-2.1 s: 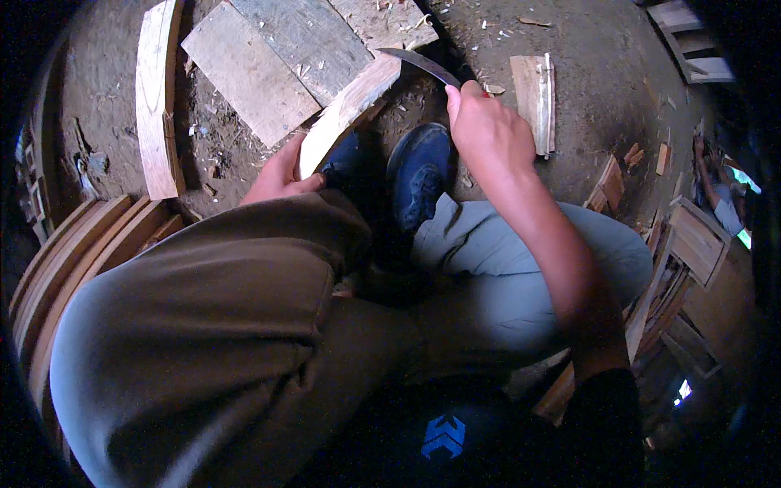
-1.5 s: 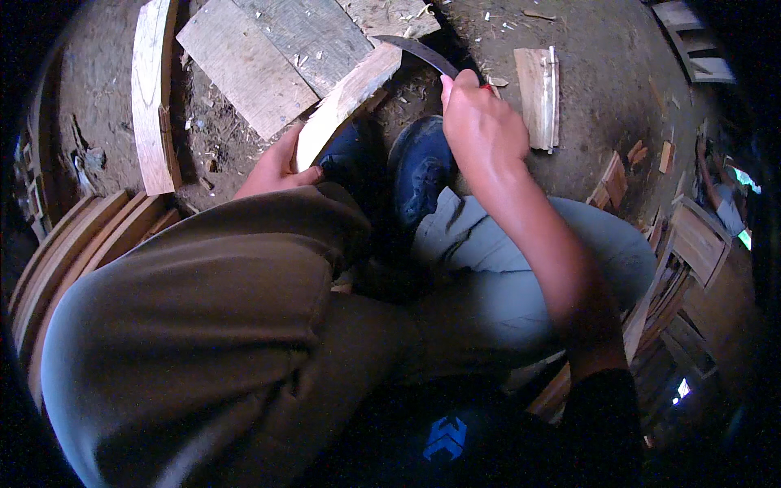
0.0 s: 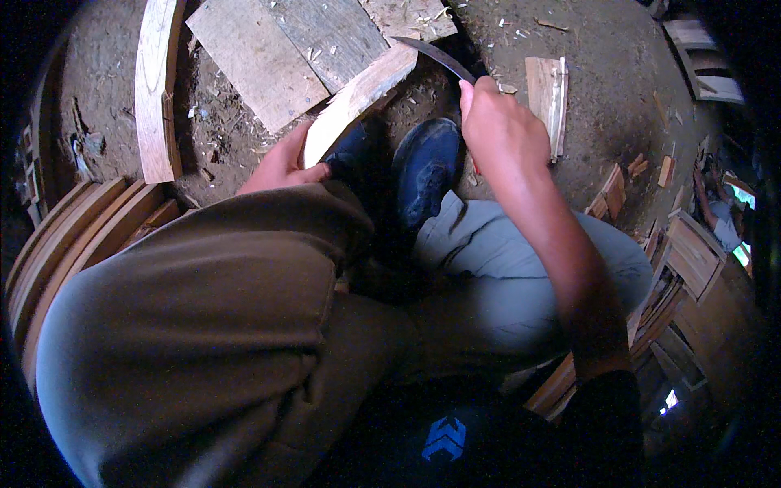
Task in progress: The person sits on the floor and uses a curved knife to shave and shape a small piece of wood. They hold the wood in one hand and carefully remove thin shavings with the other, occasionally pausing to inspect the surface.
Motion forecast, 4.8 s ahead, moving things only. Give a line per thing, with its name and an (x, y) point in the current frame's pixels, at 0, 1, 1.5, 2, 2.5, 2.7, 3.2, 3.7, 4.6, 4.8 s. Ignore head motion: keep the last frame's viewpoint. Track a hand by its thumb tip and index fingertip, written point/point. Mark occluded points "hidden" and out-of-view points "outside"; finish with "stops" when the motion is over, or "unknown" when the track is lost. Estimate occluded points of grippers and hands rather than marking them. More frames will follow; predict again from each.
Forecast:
curved knife with wooden handle: (453, 65) (462, 77) (469, 60) (460, 64) (464, 40) (472, 45) (477, 55) stops
tapered wooden slat: (325, 132) (325, 130) (319, 132) (315, 142) (319, 159) (323, 160) (325, 158) (323, 165) stops
left hand: (326, 169)/(324, 121) (324, 166)/(322, 122) (323, 155)/(324, 126) (321, 138)/(332, 126) (316, 169)/(336, 165) (317, 176)/(340, 168) (321, 180)/(343, 157) (312, 186)/(338, 154) (316, 184)/(339, 160) (319, 186)/(339, 163)
right hand: (466, 84)/(488, 106) (479, 95)/(498, 112) (485, 82)/(493, 107) (472, 92)/(478, 90) (454, 80)/(447, 67) (459, 78)/(454, 71) (458, 75)/(464, 86) (456, 74)/(464, 89) (451, 76)/(452, 86) (456, 68)/(462, 89)

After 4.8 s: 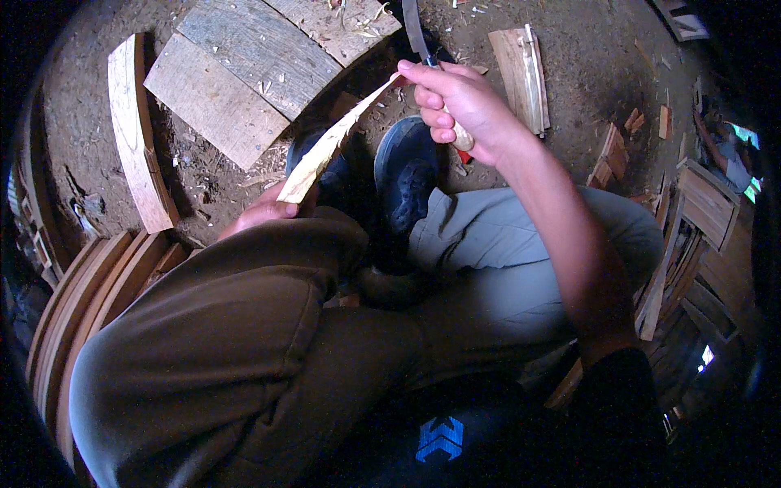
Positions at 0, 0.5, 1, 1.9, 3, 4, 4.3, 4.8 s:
curved knife with wooden handle: (423, 51) (403, 56) (416, 57) (430, 42) (425, 35) (367, 56) (434, 6) (426, 6)
tapered wooden slat: (294, 192) (290, 186) (294, 186) (287, 189) (278, 194) (252, 184) stops
left hand: (301, 211)/(320, 183) (307, 193)/(319, 173) (302, 195)/(313, 177) (290, 197)/(306, 200) (276, 204)/(294, 197) (248, 202)/(272, 184) stops
right hand: (404, 66)/(417, 86) (379, 74)/(389, 90) (385, 75)/(396, 97) (401, 59)/(426, 89) (419, 66)/(429, 64) (397, 73)/(393, 66) (445, 27)/(442, 22) (442, 19)/(437, 15)

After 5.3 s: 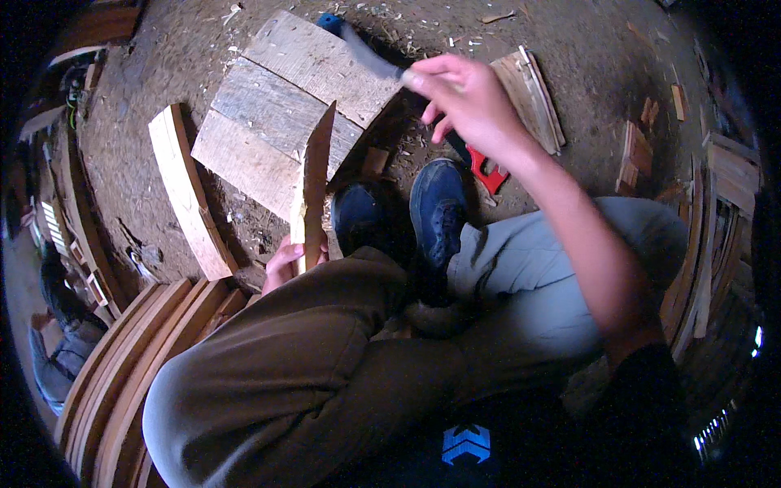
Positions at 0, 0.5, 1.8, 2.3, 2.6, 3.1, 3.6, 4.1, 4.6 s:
curved knife with wooden handle: (393, 71) (391, 79) outside outside outside outside (220, 57) (245, 31) (248, 41)
tapered wooden slat: (306, 232) (305, 234) (278, 226) (214, 226) (229, 232) (232, 211) (249, 261) (246, 234) (262, 214)
low three-plank wooden stool: (290, 115) (290, 115) (290, 115) (290, 115) (291, 117) (278, 118) (269, 161) (281, 139) (272, 142)
left hand: (300, 249)/(323, 240) (299, 247)/(322, 239) (275, 227)/(296, 230) (237, 216)/(233, 222) (247, 212)/(244, 218) (252, 188)/(238, 190) (269, 239)/(256, 241) (266, 225)/(260, 223) (263, 190)/(279, 200)
right hand: (413, 79)/(412, 74) (417, 84)/(412, 79) (513, 4)/outside (339, 2)/outside (316, 16)/(339, 11) (302, 38)/(309, 18) (261, 87)/(263, 69) (286, 62)/(292, 43) (274, 38)/(307, 39)

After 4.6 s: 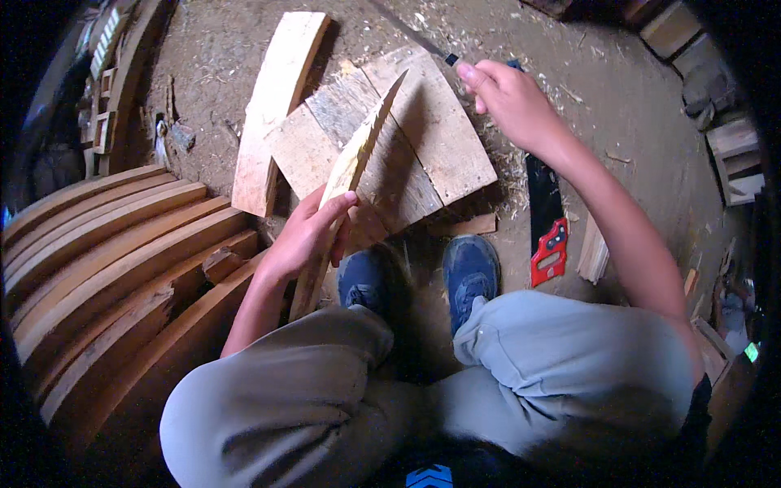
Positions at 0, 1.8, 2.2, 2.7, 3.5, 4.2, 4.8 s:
curved knife with wooden handle: (437, 50) (451, 166) (452, 155) (463, 144) (448, 138) (452, 178) (441, 162)
tapered wooden slat: (333, 205) (342, 234) (341, 235) (342, 234) (337, 235) (336, 242) (326, 231)
left hand: (354, 189)/(354, 202) (341, 225)/(348, 263) (339, 224)/(349, 262) (341, 224)/(349, 262) (328, 219)/(346, 247) (330, 218)/(342, 251) (324, 212)/(335, 242)
right hand: (462, 72)/(478, 91) (472, 178)/(482, 177) (473, 170)/(487, 173) (483, 159)/(495, 161) (471, 149)/(478, 148) (471, 192)/(483, 186) (457, 176)/(475, 174)

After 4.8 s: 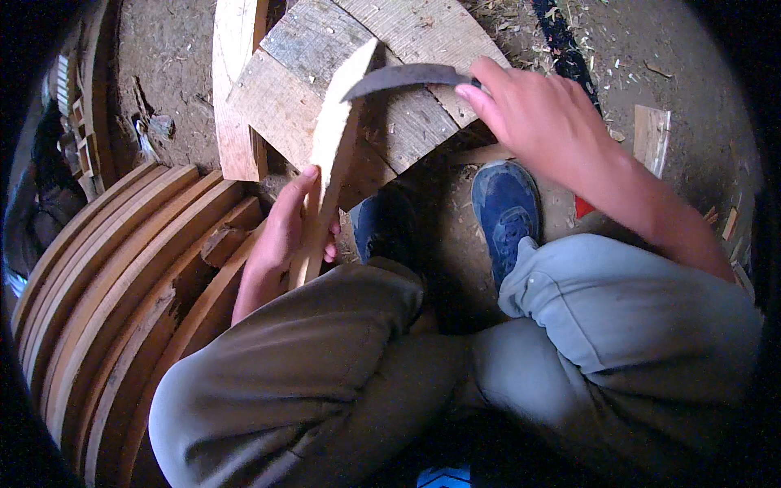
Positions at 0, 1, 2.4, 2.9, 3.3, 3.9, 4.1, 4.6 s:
curved knife with wooden handle: (448, 76) hidden (479, 56) (480, 86) (464, 88) (462, 92) (452, 88) (423, 67)
tapered wooden slat: (322, 185) (264, 96) (430, 225) (420, 228) stops
left hand: (312, 164)/(337, 195) outside/(213, 7) (465, 246)/(459, 237) (443, 259)/(453, 238) (436, 237)/(445, 215) (435, 236)/(446, 235) (433, 238)/(444, 235) (432, 245)/(446, 232)
right hand: (472, 91)/(496, 86) outside (510, 69)/(530, 78) (513, 97)/(533, 102) (495, 102)/(515, 104) (491, 112)/(520, 117) (481, 109)/(511, 111) (446, 81)/(476, 83)

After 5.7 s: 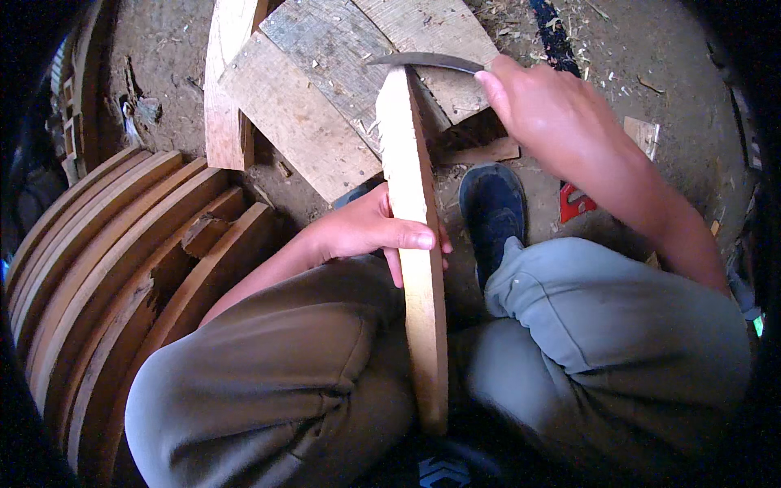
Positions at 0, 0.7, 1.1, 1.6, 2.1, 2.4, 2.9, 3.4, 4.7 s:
curved knife with wooden handle: (460, 63) (455, 86) (447, 71) (458, 87) (445, 71) (458, 82) (455, 68) (452, 87) (456, 80)
right hand: (488, 80)/(512, 89) (479, 106)/(506, 113) (464, 90)/(494, 96) (485, 106)/(513, 108) (466, 88)/(495, 95) (485, 97)/(514, 103) (479, 89)/(507, 96) (482, 103)/(511, 108) (482, 99)/(511, 103)

